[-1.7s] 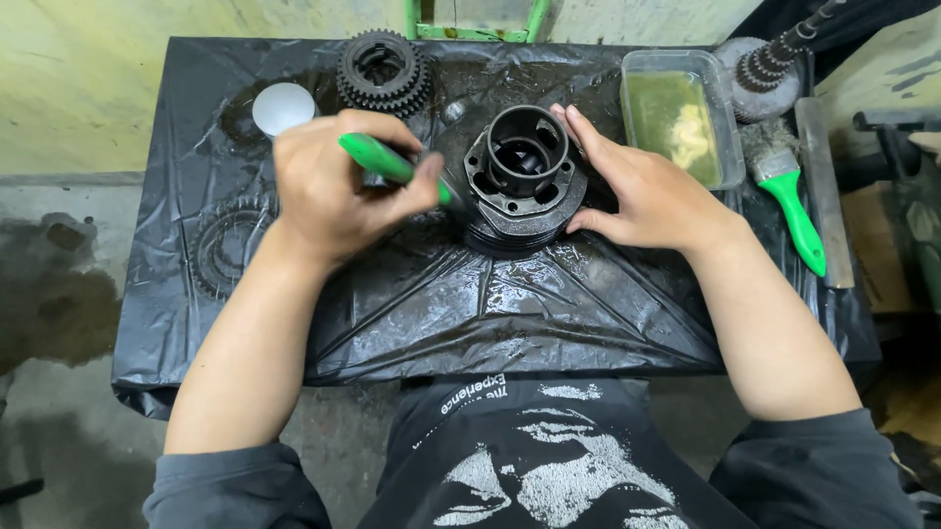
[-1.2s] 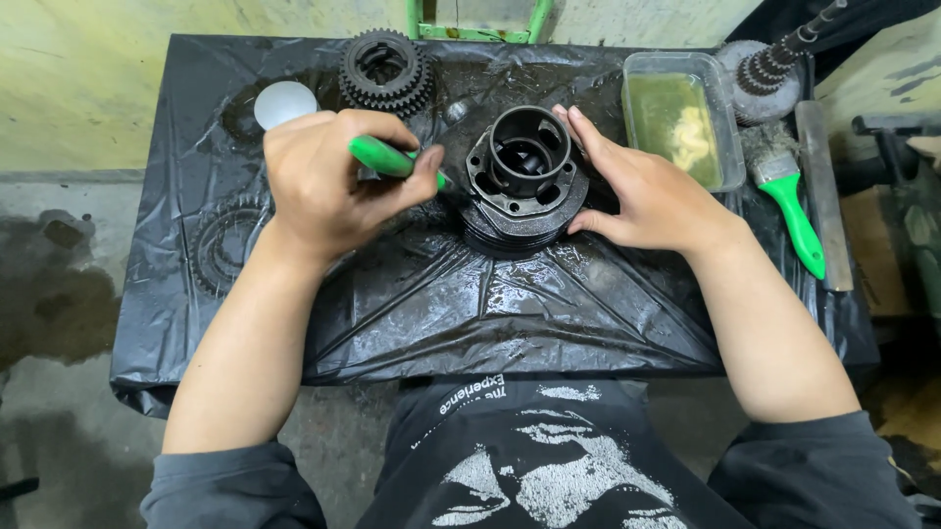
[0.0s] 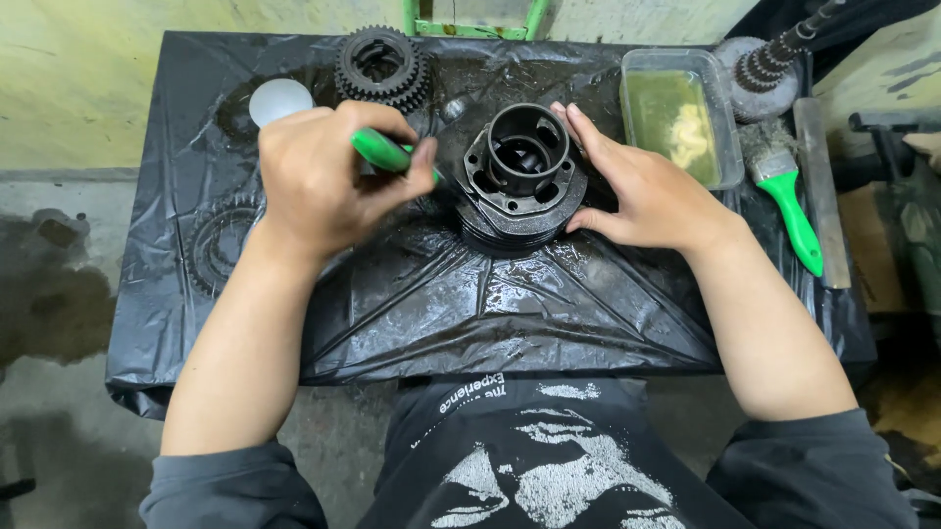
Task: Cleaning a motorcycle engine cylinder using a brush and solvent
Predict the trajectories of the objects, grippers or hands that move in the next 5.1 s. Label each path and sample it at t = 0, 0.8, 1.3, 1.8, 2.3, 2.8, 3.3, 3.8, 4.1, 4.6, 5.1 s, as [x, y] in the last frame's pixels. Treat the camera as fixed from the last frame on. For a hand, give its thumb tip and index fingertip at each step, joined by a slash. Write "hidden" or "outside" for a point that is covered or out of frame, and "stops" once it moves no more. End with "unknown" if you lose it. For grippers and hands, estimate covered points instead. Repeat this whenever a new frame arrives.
green-handled paintbrush: [401, 160] [427, 183] [406, 178] [402, 165] [401, 169] [427, 217] [403, 185] [420, 180] [401, 162] [413, 144] [402, 129]
left hand: [434, 135]/[397, 132] [464, 182]/[432, 169] [443, 153]/[414, 156] [434, 153]/[411, 151] [433, 159]/[406, 155] [458, 212]/[441, 202] [439, 172]/[414, 152] [456, 181]/[441, 164] [426, 147]/[417, 145] [437, 141]/[405, 71] [426, 114]/[387, 49]

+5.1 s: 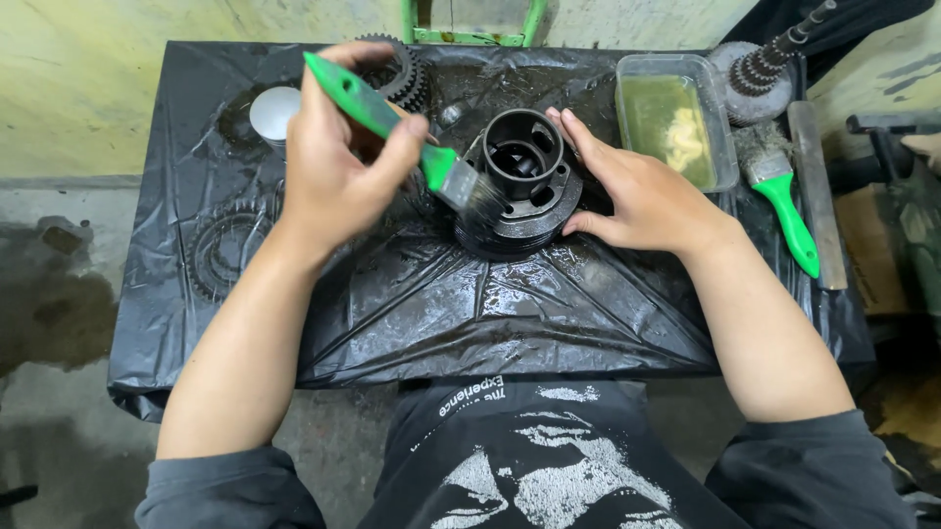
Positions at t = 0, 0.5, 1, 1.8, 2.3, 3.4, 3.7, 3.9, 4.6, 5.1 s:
green-handled paintbrush: [400, 135] [425, 166] [421, 162] [341, 117] [367, 132] [402, 145] [370, 125] [382, 135] [397, 133] [384, 124]
left hand: [423, 120]/[385, 57] [451, 163]/[407, 104] [443, 162]/[400, 98] [354, 85]/[296, 63] [386, 107]/[334, 82] [420, 136]/[370, 92] [383, 101]/[337, 69] [396, 110]/[348, 75] [414, 113]/[372, 81] [404, 95]/[358, 75]

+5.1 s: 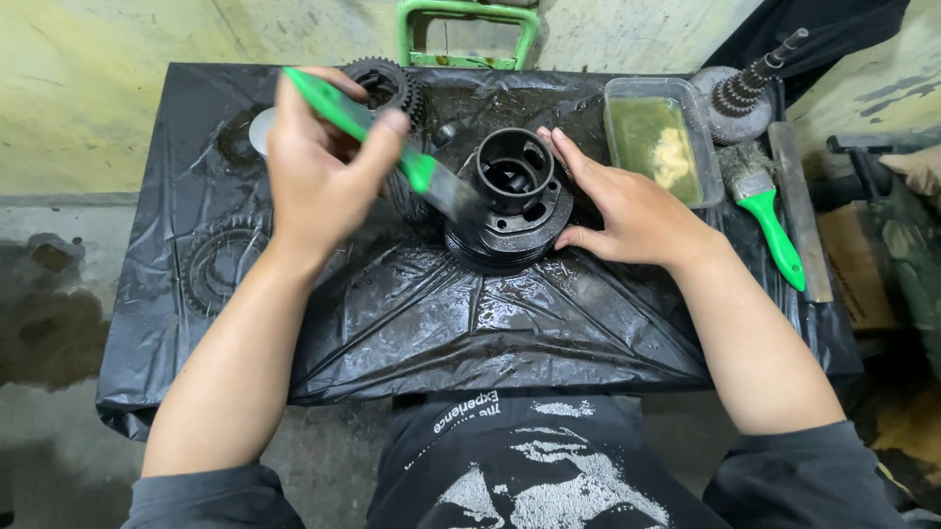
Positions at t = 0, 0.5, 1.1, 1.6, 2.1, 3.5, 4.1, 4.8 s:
green-handled paintbrush: [381, 143] [372, 144] [355, 142] [350, 136] [340, 125] [345, 134] [371, 163] [359, 131]
left hand: [400, 115]/[356, 96] [385, 118]/[345, 93] [370, 116]/[325, 94] [368, 108]/[315, 92] [353, 94]/[301, 81] [359, 107]/[312, 89] [384, 131]/[349, 103] [382, 114]/[321, 81]

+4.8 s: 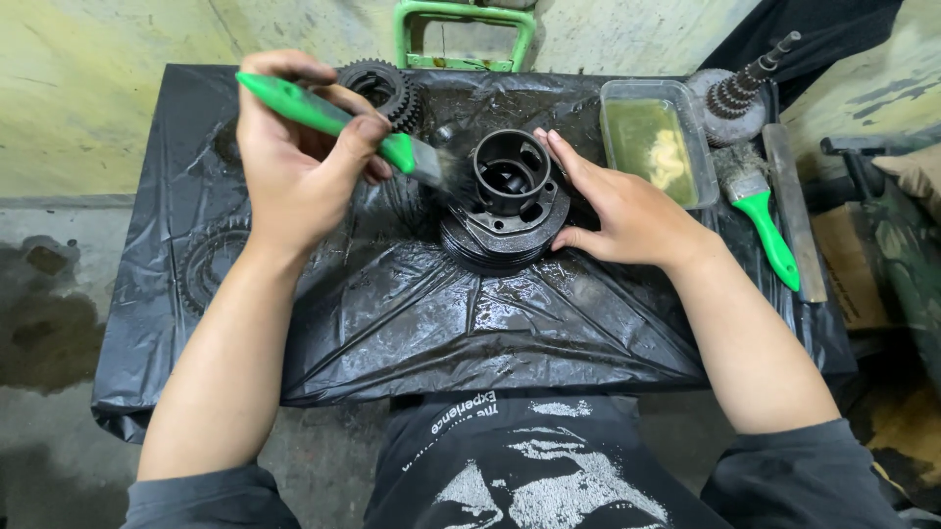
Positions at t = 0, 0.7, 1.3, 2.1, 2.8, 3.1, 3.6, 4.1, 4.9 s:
green-handled paintbrush: [357, 132] [382, 143] [372, 171] [374, 163] [421, 188] [378, 159] [398, 161] [414, 170] [375, 144]
left hand: [380, 115]/[319, 82] [398, 141]/[374, 111] [397, 157]/[360, 145] [393, 146]/[354, 123] [444, 190]/[410, 147] [390, 142]/[357, 110] [416, 155]/[380, 116] [436, 175]/[409, 122] [384, 128]/[349, 95]

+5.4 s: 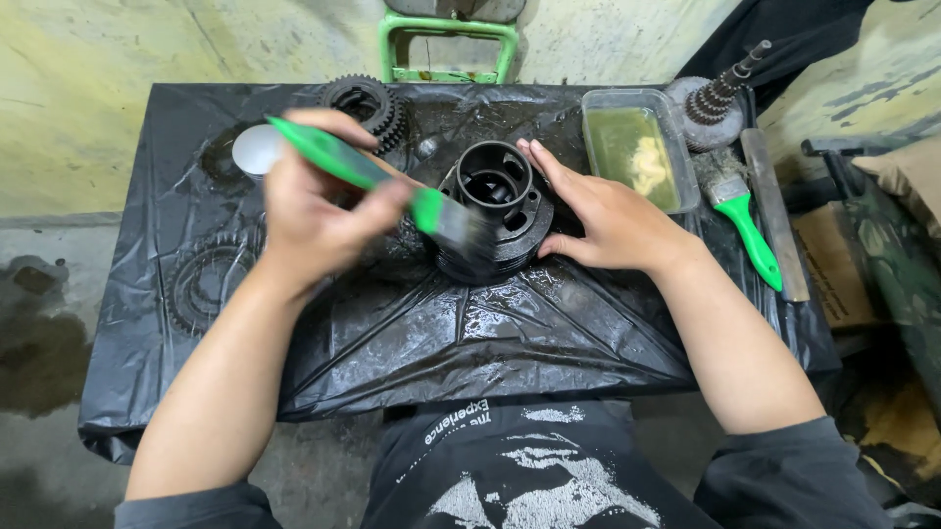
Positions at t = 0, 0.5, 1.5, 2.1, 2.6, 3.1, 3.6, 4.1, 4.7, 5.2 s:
green-handled paintbrush: [384, 182] [389, 180] [383, 167] [367, 155] [392, 174] [382, 165] [359, 153] [357, 154] [367, 163] [364, 166]
left hand: [405, 190]/[365, 141] [413, 190]/[377, 115] [398, 163]/[360, 111] [384, 151]/[347, 100] [408, 172]/[375, 123] [401, 164]/[363, 117] [382, 147]/[335, 102] [375, 149]/[333, 103] [387, 152]/[331, 118] [380, 154]/[335, 112]

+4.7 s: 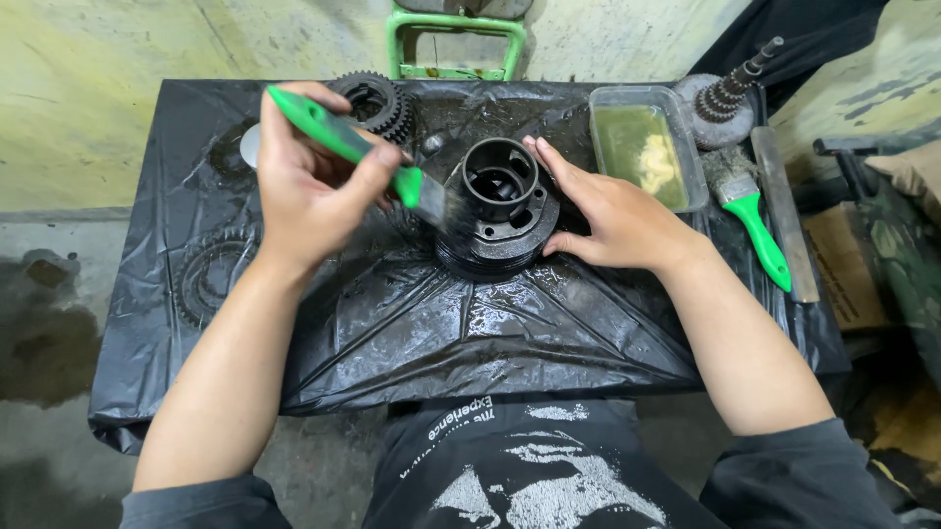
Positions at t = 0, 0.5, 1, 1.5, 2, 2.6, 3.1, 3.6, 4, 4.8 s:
green-handled paintbrush: [373, 160] [371, 162] [376, 164] [363, 156] [375, 158] [388, 164] [368, 154] [367, 163] [391, 171] [379, 171]
left hand: [393, 148]/[338, 115] [386, 151]/[342, 109] [394, 161]/[351, 111] [382, 154]/[333, 111] [389, 154]/[345, 106] [406, 159]/[369, 109] [384, 144]/[348, 109] [388, 153]/[353, 108] [405, 157]/[368, 119] [393, 157]/[348, 115]

